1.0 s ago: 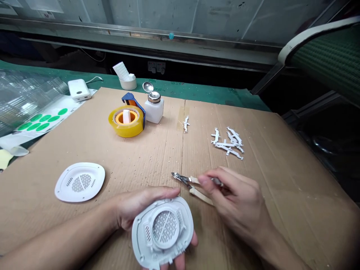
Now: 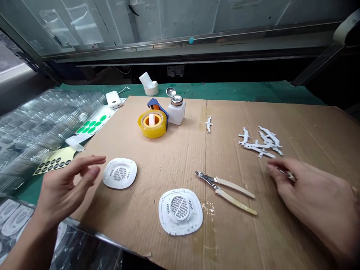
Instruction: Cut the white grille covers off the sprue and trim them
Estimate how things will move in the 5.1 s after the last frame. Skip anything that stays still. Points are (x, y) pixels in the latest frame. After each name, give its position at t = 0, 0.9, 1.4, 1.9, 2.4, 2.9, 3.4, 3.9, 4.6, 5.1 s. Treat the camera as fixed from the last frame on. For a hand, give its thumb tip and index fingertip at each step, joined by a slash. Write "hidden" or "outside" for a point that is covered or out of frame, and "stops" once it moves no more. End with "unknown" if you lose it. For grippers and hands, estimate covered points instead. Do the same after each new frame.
white oval grille cover: (120, 173) (189, 239) (187, 242) (188, 245) (188, 250) (189, 257) (190, 255) (151, 197) (129, 166) (129, 166)
craft knife with cream handle: (288, 174) (254, 213) (255, 218) (257, 222) (257, 224) (252, 222) (235, 215) (262, 179) stops
right hand: (272, 169)/(271, 164) (254, 220)/(238, 202) (224, 230)/(220, 216) (220, 233)/(221, 221) (219, 235)/(223, 224) (217, 236)/(223, 229) (213, 218)/(222, 213) (245, 177)/(247, 175) (209, 155)/(198, 149) (148, 119)/(148, 116)

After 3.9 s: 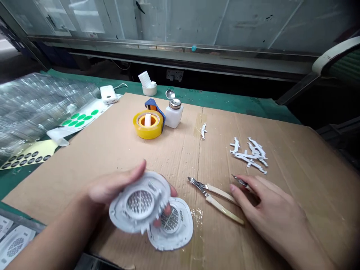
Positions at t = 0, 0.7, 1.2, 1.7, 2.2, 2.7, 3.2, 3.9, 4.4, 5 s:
white oval grille cover: (172, 224) (172, 224) (172, 224) (172, 224) (172, 224) (172, 224) (172, 224) (172, 224) (176, 216) (233, 210)
white oval grille cover: (140, 202) (119, 167) stops
white sponge block: (148, 120) (148, 120) (145, 120) (178, 105) (201, 109) (190, 96) (180, 100) (249, 161) (238, 186) (276, 196)
left hand: (149, 160)/(173, 199) (135, 147)/(135, 158) (147, 158)/(134, 169) (145, 153)/(135, 166) (166, 133)/(154, 110) (178, 113)/(169, 103) (177, 114)/(170, 103) (170, 166)/(170, 159) (165, 239)/(172, 196) (229, 241)/(221, 175)
right hand: (234, 185)/(235, 183) (204, 161)/(193, 154) (143, 119)/(144, 116) (176, 107)/(179, 104) (201, 107)/(202, 105) (184, 96)/(189, 95) (174, 100)/(176, 97) (254, 167)/(242, 149) (244, 189)/(231, 171) (298, 200)/(279, 181)

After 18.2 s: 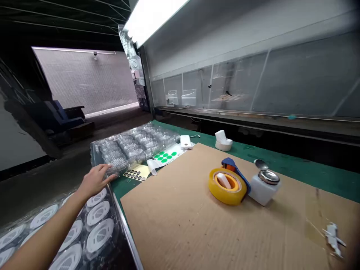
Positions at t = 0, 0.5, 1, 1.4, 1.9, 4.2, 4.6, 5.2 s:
clear plastic blister tray: (135, 144) (130, 147) (122, 147) (121, 145) (116, 145) outside outside outside
left hand: (117, 172)/(114, 167) (94, 176)/(99, 176) (94, 183)/(99, 181) (97, 183)/(101, 181) (101, 183)/(103, 181) outside unknown

